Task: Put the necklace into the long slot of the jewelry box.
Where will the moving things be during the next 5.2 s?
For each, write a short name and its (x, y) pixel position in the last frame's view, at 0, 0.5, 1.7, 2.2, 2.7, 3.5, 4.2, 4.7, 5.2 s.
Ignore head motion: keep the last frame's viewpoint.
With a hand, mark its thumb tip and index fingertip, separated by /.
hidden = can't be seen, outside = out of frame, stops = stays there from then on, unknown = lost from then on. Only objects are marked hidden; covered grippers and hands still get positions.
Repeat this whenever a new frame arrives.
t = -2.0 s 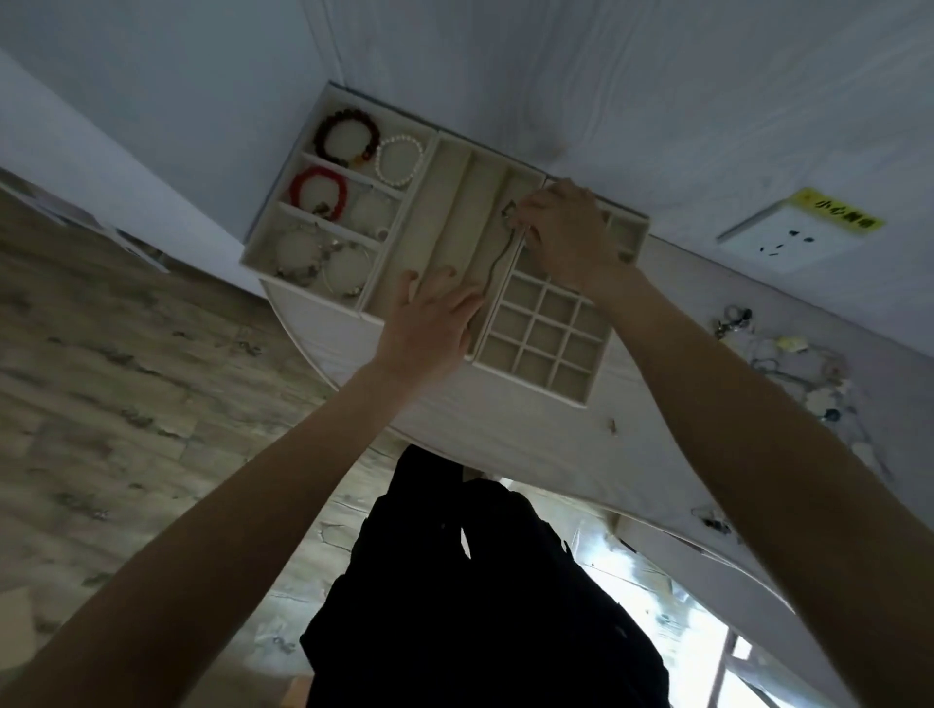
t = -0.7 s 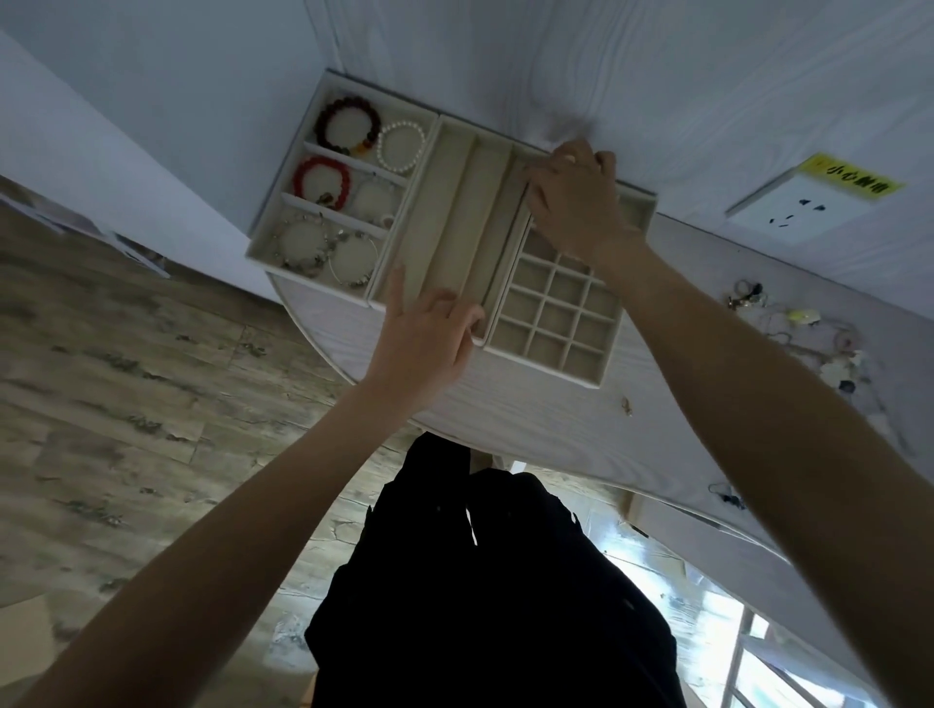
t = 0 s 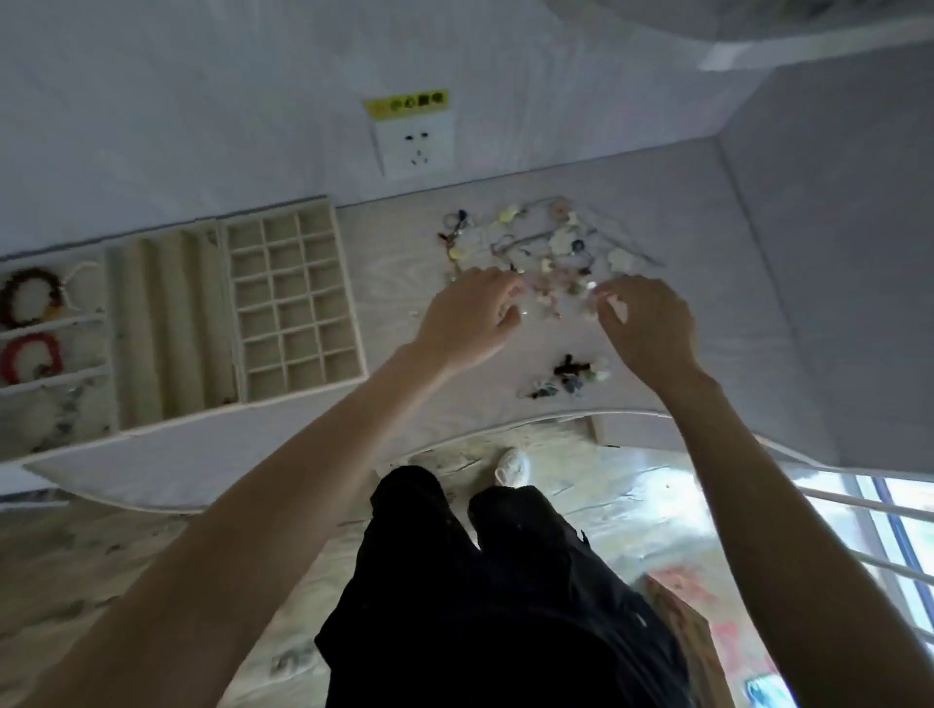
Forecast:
light silver chain necklace: (620, 245) (635, 242) (586, 232) (294, 320) (209, 313) stops
left hand: (515, 300)/(521, 284) (597, 248)/(614, 230) (539, 246)/(535, 273) (218, 372)/(223, 364) (209, 387)/(202, 391) (221, 393)/(224, 407) (221, 397)/(223, 411) (204, 391)/(213, 401) (322, 311)/(331, 311)
right hand: (604, 297)/(598, 289) (658, 261)/(651, 264) (647, 189)/(648, 191) (380, 251)/(370, 254) (214, 228)/(202, 233) (199, 262)/(223, 254) (194, 257)/(217, 244) (208, 242)/(211, 237) (423, 285)/(413, 280)

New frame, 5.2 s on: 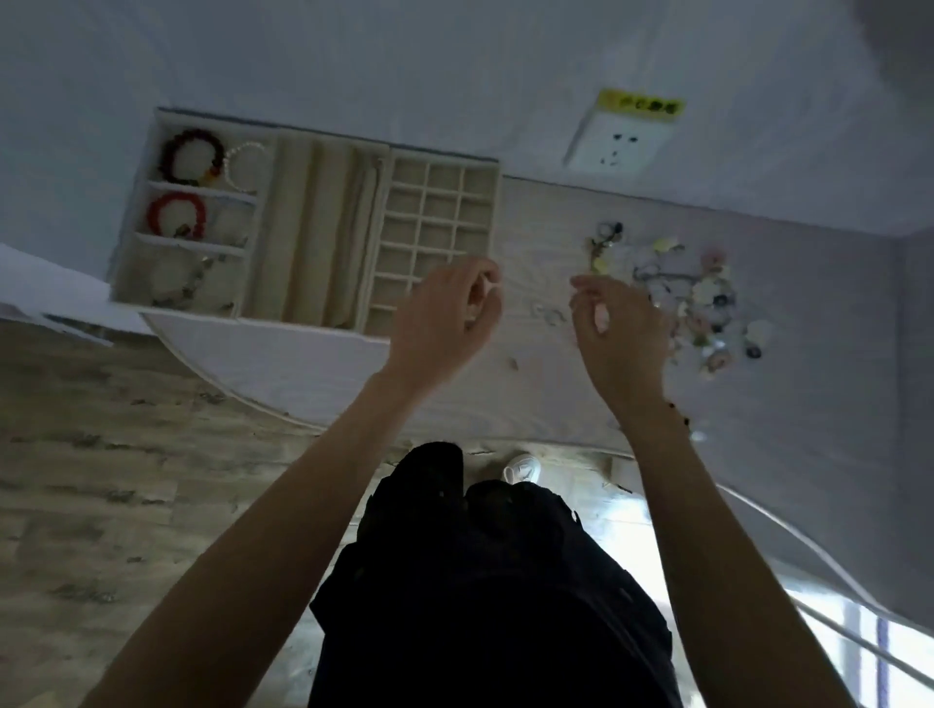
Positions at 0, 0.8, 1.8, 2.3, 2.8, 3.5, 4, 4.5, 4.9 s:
silver necklace with ring pendant: (664, 276) (689, 282) (648, 292) (693, 267) (695, 238) (646, 297) (526, 305) (326, 235) (323, 228)
left hand: (492, 282)/(490, 283) (660, 276)/(654, 271) (624, 273)/(622, 268) (698, 255)/(705, 251) (624, 212)/(646, 214) (538, 287)/(545, 271) (413, 327)/(417, 322) (262, 315)/(262, 305) (287, 303)/(287, 300)
right hand: (590, 293)/(573, 281) (715, 285)/(706, 273) (671, 292)/(664, 276) (663, 294)/(662, 274) (739, 269)/(744, 274) (751, 313)/(740, 308) (629, 276)/(622, 279) (394, 143)/(388, 144) (345, 147)/(337, 137)

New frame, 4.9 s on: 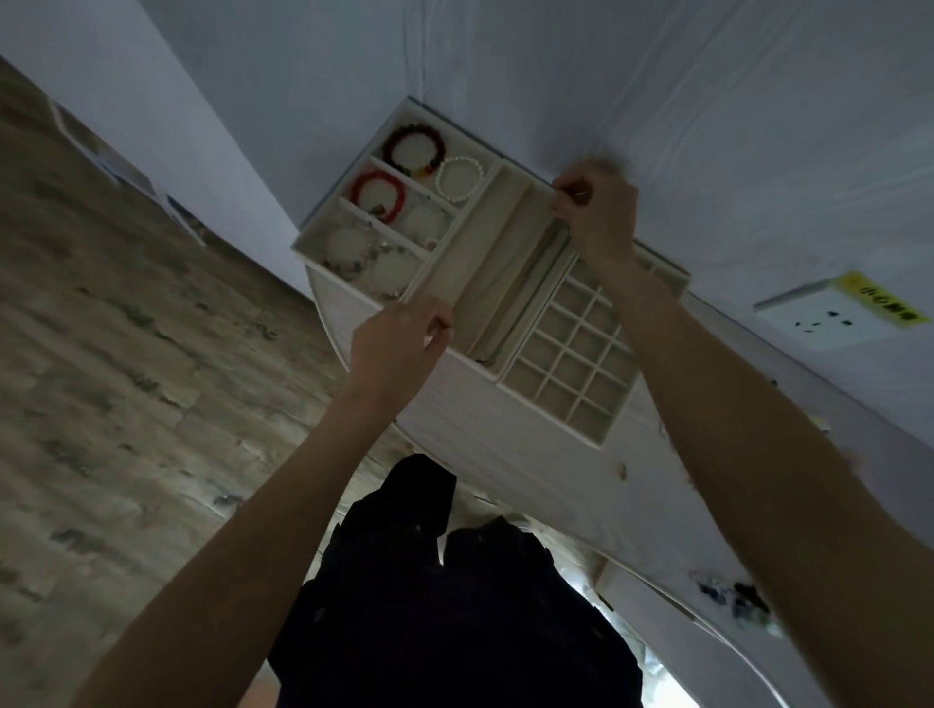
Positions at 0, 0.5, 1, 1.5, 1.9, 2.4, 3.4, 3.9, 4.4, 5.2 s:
thin necklace with pale beads: hidden hidden hidden hidden hidden (762, 413) (821, 439) (799, 427) (762, 420) (485, 269)
left hand: (446, 323)/(447, 319) (442, 331)/(438, 329) (448, 343)/(433, 345) (460, 328)/(458, 322) (674, 415)/(699, 397) (719, 409)/(736, 395) (809, 426)/(806, 426) (872, 403)/(883, 407) (698, 376)/(728, 365) (397, 295)/(398, 296)
right hand: (555, 201)/(553, 190) (559, 197)/(548, 203) (538, 216)/(545, 216) (556, 206)/(546, 204) (752, 448)/(737, 431) (772, 456)/(767, 426) (875, 442)/(878, 450) (782, 435)/(777, 430) (813, 459)/(830, 461) (567, 217)/(567, 217)

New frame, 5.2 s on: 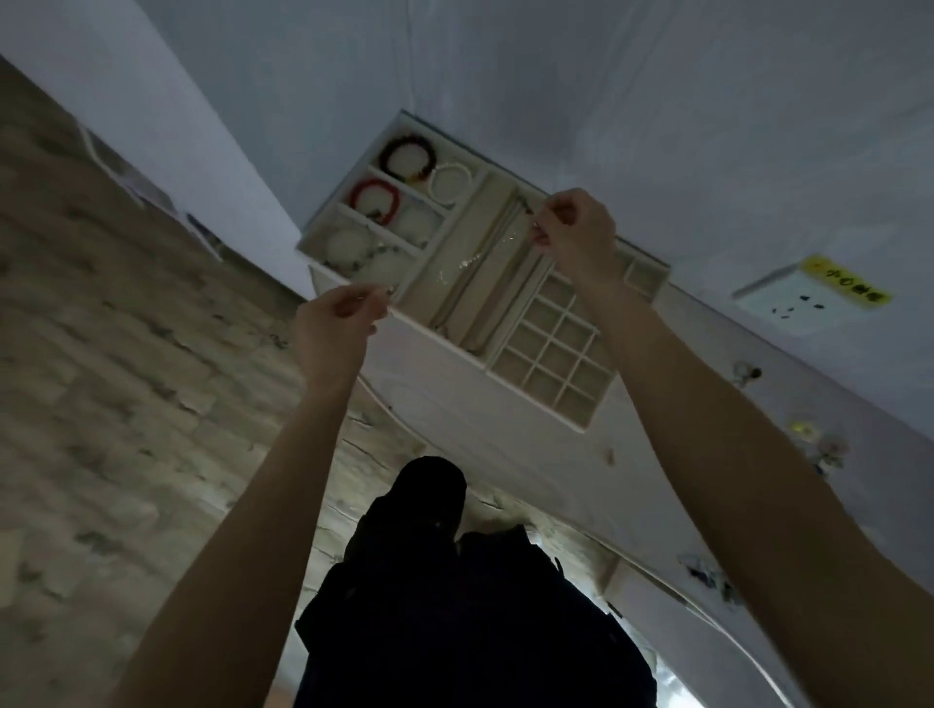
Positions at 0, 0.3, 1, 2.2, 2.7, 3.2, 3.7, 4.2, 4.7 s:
thin necklace with pale beads: (467, 261) (447, 256) (447, 257) (445, 253) (450, 247) stops
dark cord necklace with black bead: (722, 375) (722, 375) (722, 375) (722, 375) (722, 375) (722, 375) (712, 383) (756, 368) (675, 316)
left hand: (385, 286)/(386, 286) (397, 298)/(394, 296) (411, 306)/(406, 311) (413, 314)/(398, 319) (443, 294)/(452, 282) (667, 376)/(683, 366) (704, 397)/(693, 379) (762, 354)/(771, 369) (689, 267)/(679, 275)
right hand: (543, 213)/(543, 213) (504, 167)/(505, 170) (495, 200)/(498, 202) (481, 199)/(495, 194) (544, 217)/(532, 208) (716, 423)/(716, 392) (737, 422)/(738, 419) (856, 369)/(845, 370) (695, 341)/(689, 346)

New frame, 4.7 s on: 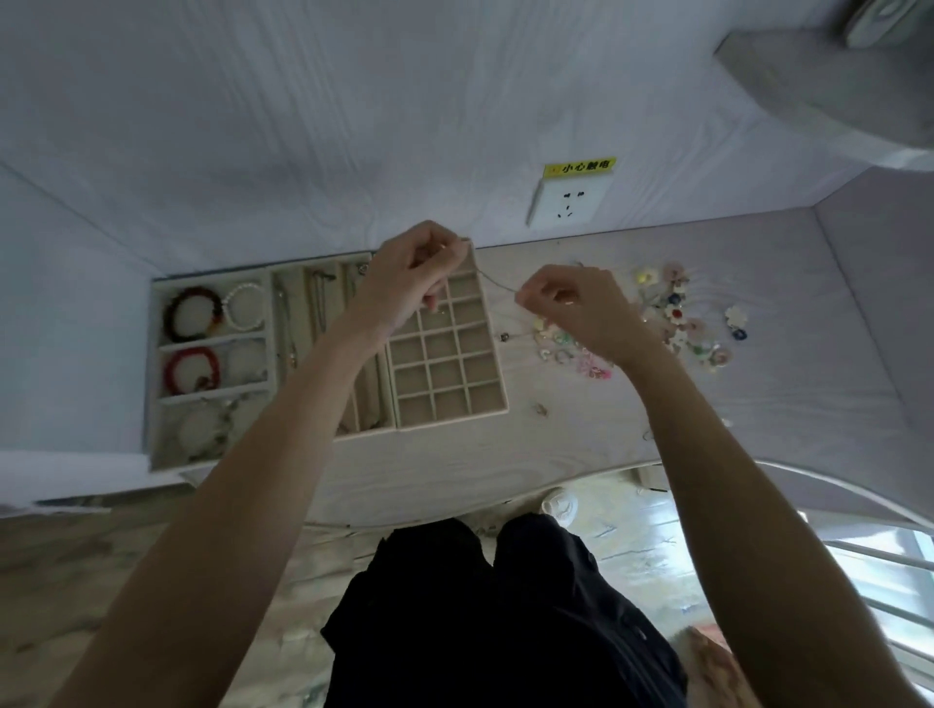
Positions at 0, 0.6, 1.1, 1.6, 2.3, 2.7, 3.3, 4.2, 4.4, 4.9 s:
dark cord necklace with black bead: (493, 282) (342, 276) (311, 298) (322, 344) (336, 340) stops
left hand: (465, 250)/(463, 261) (330, 289)/(330, 278) (280, 366)/(310, 377) (304, 424)/(301, 423) (343, 416)/(344, 426) (342, 425)/(340, 429) (346, 428)/(346, 435) (349, 436)/(333, 419) (348, 441)/(337, 423) (342, 438)/(338, 431)
right hand: (519, 292)/(519, 297) (323, 242)/(321, 255) (332, 212)/(333, 221) (318, 262)/(321, 262) (313, 258)/(321, 255) (345, 276)/(335, 275) (346, 268)/(342, 271) (333, 266)/(324, 259) (344, 281)/(328, 271) (337, 274)/(322, 264)

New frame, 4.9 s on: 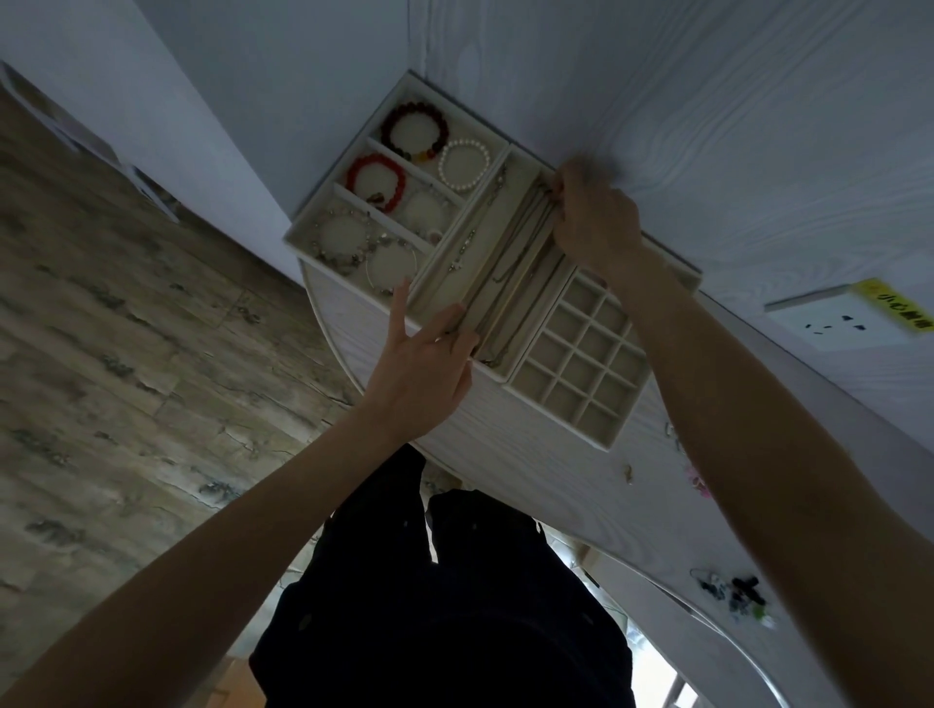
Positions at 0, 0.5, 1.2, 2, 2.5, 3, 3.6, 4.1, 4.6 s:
fine pale chain necklace: hidden hidden (811, 470) (812, 445) (768, 414) (534, 309) (483, 228) (478, 234) (475, 249)
left hand: (463, 354)/(457, 341) (487, 345)/(491, 341) (781, 452)/(792, 448) (834, 428)/(839, 435) (722, 380)/(777, 362) (428, 304)/(455, 285) (417, 295)/(420, 292) (436, 292)/(437, 289) (425, 318)/(419, 313)
right hand: (570, 206)/(562, 185) (601, 209)/(584, 202) (823, 531)/(826, 507) (805, 451)/(793, 443) (824, 433)/(812, 435) (629, 335)/(629, 329) (550, 164)/(540, 154) (528, 154)/(527, 157) (537, 177)/(531, 170)

